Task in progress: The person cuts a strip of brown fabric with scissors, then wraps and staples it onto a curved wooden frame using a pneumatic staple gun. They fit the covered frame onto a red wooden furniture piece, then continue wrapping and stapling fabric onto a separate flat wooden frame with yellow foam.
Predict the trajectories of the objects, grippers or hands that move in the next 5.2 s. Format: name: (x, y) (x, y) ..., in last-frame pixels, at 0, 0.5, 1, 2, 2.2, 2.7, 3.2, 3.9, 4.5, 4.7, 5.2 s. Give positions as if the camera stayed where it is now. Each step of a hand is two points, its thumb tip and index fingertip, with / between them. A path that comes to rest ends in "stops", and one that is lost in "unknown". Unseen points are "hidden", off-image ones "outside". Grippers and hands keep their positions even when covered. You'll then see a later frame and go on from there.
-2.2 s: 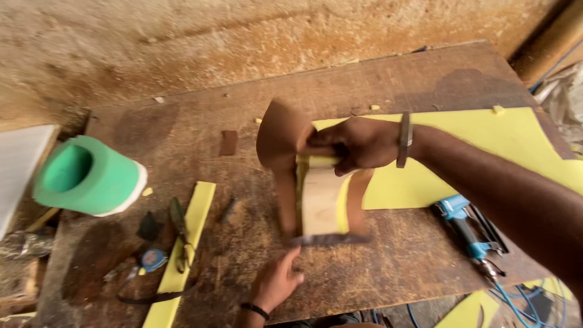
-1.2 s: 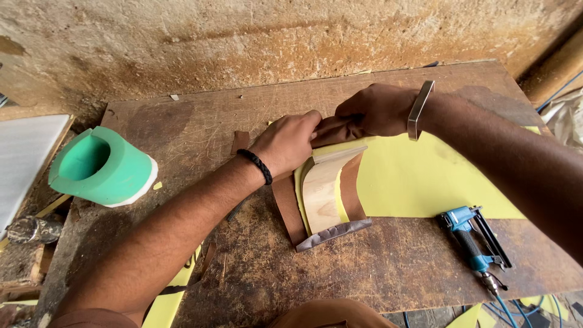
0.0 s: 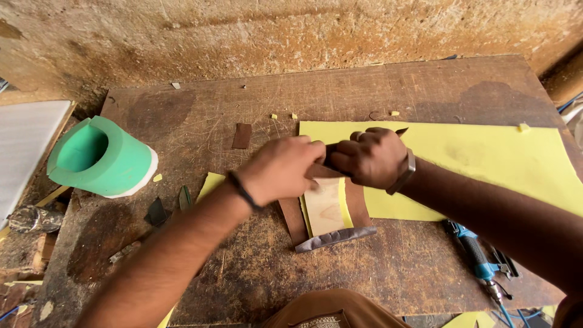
curved wooden frame with foam and brown fabric: (326, 199) (321, 200) (355, 214) (378, 235) (359, 212) (287, 196) (326, 232) (354, 242) (351, 244) (352, 243) (320, 228)
blue pneumatic staple gun: (477, 251) (477, 251) (477, 251) (477, 251) (477, 251) (477, 251) (471, 230) (307, 248) (310, 270) (312, 275) (445, 255)
left hand: (303, 163)/(312, 151) (323, 182)/(333, 150) (381, 249)/(376, 193) (373, 219)/(385, 187) (393, 229)/(410, 182) (274, 162)/(280, 145) (258, 233)/(246, 212) (289, 258)/(277, 220) (285, 279)/(274, 221) (283, 279)/(273, 222) (290, 298)/(252, 265)
right hand: (338, 159)/(341, 158) (356, 193)/(364, 177) (391, 208)/(371, 205) (382, 211)/(365, 207) (361, 190)/(345, 188) (321, 204)/(329, 199) (463, 248)/(485, 234) (311, 267)/(317, 268) (314, 288)/(321, 283) (314, 293)/(322, 289) (425, 269)/(433, 257)

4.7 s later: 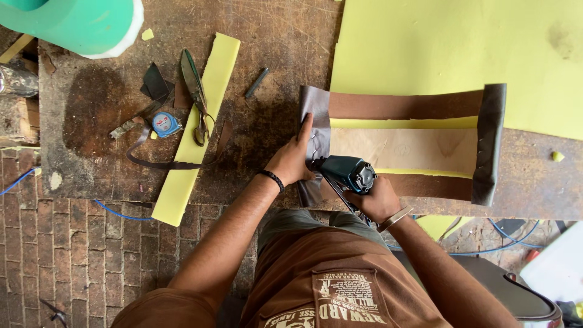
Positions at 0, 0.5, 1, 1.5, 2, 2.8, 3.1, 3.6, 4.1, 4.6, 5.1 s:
curved wooden frame with foam and brown fabric: (404, 148) (363, 125) (370, 115) (364, 114) (356, 111) (366, 117) (366, 117) (366, 117) (365, 116) (358, 117) (358, 115)
blue pneumatic staple gun: (346, 177) (514, 171) (487, 139) (487, 144) stops
large metal scissors: (196, 97) (196, 97) (196, 97) (196, 97) (191, 87) (378, 208) (403, 235) (444, 242) (435, 233) (415, 226) (405, 244)
left hand: (312, 176)/(306, 113) (316, 194)/(275, 159) (331, 210)/(306, 188) (228, 135)/(205, 120) (204, 100)/(185, 85) (379, 195)/(378, 200) (396, 198)/(394, 219) (381, 196)/(386, 177) (382, 203)/(380, 194) (387, 198)/(383, 191) (400, 193)/(397, 184)
right hand: (347, 195)/(354, 191) (485, 184)/(498, 172) (466, 157)/(482, 139) (375, 181)/(375, 172) (366, 206)/(369, 201) (382, 253)/(386, 236) (403, 274)/(391, 261) (440, 271)/(454, 269) (444, 255)/(451, 230) (426, 241)/(435, 234) (410, 266)/(422, 268)

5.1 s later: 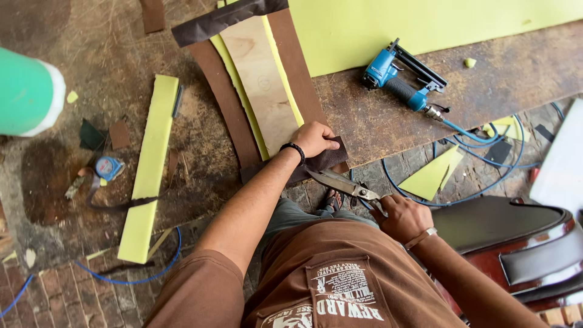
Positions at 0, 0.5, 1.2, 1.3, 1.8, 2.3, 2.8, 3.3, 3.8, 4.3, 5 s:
curved wooden frame with foam and brown fabric: (264, 89) (259, 87) (268, 96) (270, 88) (273, 87) (273, 80) (275, 77) (273, 81) (270, 83) (263, 92) (263, 99)
large metal scissors: (353, 189) (343, 183) (323, 158) (315, 159) (296, 143) (287, 142) (285, 139) (274, 139) (283, 148) (288, 180) (253, 185)
long dark brown fabric offcut: hidden (322, 153) (309, 146) (299, 141) (261, 140) (257, 134) (259, 134) (254, 134) (248, 141) (224, 180) (213, 191)
left hand: (338, 147)/(334, 140) (315, 161)/(316, 142) (295, 157)/(291, 144) (291, 156)/(285, 143) (259, 161)/(251, 141) (248, 157)/(247, 160) (244, 154)/(244, 158) (245, 153)/(246, 154) (228, 161)/(231, 164) (231, 205)/(240, 208) (229, 203)/(224, 206)
right hand: (370, 210)/(385, 208) (369, 198)/(381, 192) (345, 157)/(346, 145) (343, 159)/(343, 145) (321, 132)/(317, 122) (314, 132)/(315, 119) (311, 130)/(308, 117) (297, 126)/(295, 116) (315, 147)/(318, 139) (318, 174)/(339, 177) (275, 191)/(293, 194)

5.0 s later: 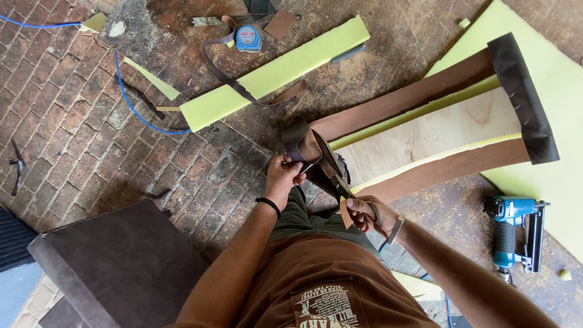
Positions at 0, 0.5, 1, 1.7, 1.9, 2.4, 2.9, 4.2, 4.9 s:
curved wooden frame with foam and brown fabric: (428, 135) (422, 131) (433, 128) (392, 139) (395, 139) (395, 142) (390, 138) (420, 139) (453, 162)
large metal scissors: (341, 180) (329, 168) (348, 148) (426, 256) (415, 274) (426, 277) (418, 266) (452, 299) (454, 315)
long dark brown fabric offcut: (297, 143) (297, 140) (193, 151) hidden hidden hidden hidden hidden hidden
left hand: (299, 164)/(291, 161) (293, 157)/(286, 153) (213, 154)/(189, 147) (320, 119)/(310, 92) (410, 178)/(402, 175) (443, 214)/(443, 217) (440, 215)/(440, 218) (513, 204)/(494, 152) (375, 232)/(411, 218)
right hand: (348, 201)/(354, 216) (331, 195)/(338, 208) (340, 180)/(347, 196) (407, 284)/(400, 287) (399, 312)/(397, 312) (401, 307)/(404, 313) (391, 284)/(390, 302) (431, 326)/outside outside

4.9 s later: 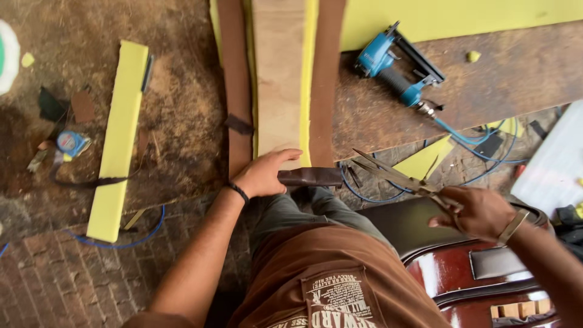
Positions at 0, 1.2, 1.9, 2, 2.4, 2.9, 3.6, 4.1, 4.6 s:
curved wooden frame with foam and brown fabric: (281, 82) (286, 95) (283, 96) (281, 95) (280, 94) (277, 96) (261, 92) (268, 98) (268, 98)
large metal scissors: (410, 182) (392, 189) (379, 189) (377, 189) (376, 191) (378, 194) (365, 179) (346, 176) (353, 157)
small dark brown fabric scrap: (239, 125) (239, 125) (239, 125) (239, 125) (239, 125) (239, 125) (239, 125) (236, 143) (195, 168)
left hand: (287, 188)/(301, 150) (327, 169)/(328, 164) (327, 171)/(326, 159) (327, 170)/(325, 159) (329, 169)/(325, 159) (334, 163)/(328, 153) (335, 134)/(325, 131) (248, 143)/(241, 134) (199, 167)/(194, 166)
right hand: (433, 226)/(446, 209) (419, 218)/(414, 189) (402, 213)/(411, 196) (402, 215)/(411, 198) (403, 215)/(418, 200) (405, 217)/(419, 205) (395, 205)/(412, 204) (363, 204)/(381, 208) (357, 185)/(373, 197)

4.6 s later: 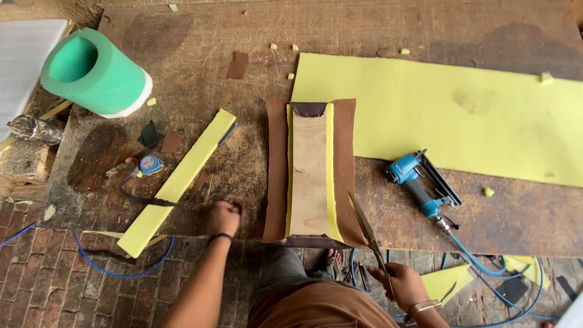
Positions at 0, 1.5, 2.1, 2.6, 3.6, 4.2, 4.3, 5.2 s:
curved wooden frame with foam and brown fabric: (310, 173) (297, 136) (287, 134) (294, 132) (306, 141) (298, 141) (299, 141) (294, 133)
blue pneumatic staple gun: (421, 184) (421, 184) (421, 184) (421, 184) (421, 184) (421, 184) (421, 184) (292, 168)
large metal scissors: (372, 239) (375, 127) stops
left hand: (235, 210)/(230, 208) (276, 125)/(273, 123) (245, 142)/(259, 148) (277, 140)/(279, 128) (303, 129)/(304, 114) (270, 168)/(263, 158) (270, 169)/(263, 160) (266, 172)/(259, 165)
right hand: (370, 267)/(382, 284) (327, 91)/(342, 76) (326, 89)/(344, 80) (273, 149)/(275, 152) (275, 178)/(283, 189) (347, 174)/(348, 165) (387, 182)/(401, 166) (300, 181)/(310, 182)

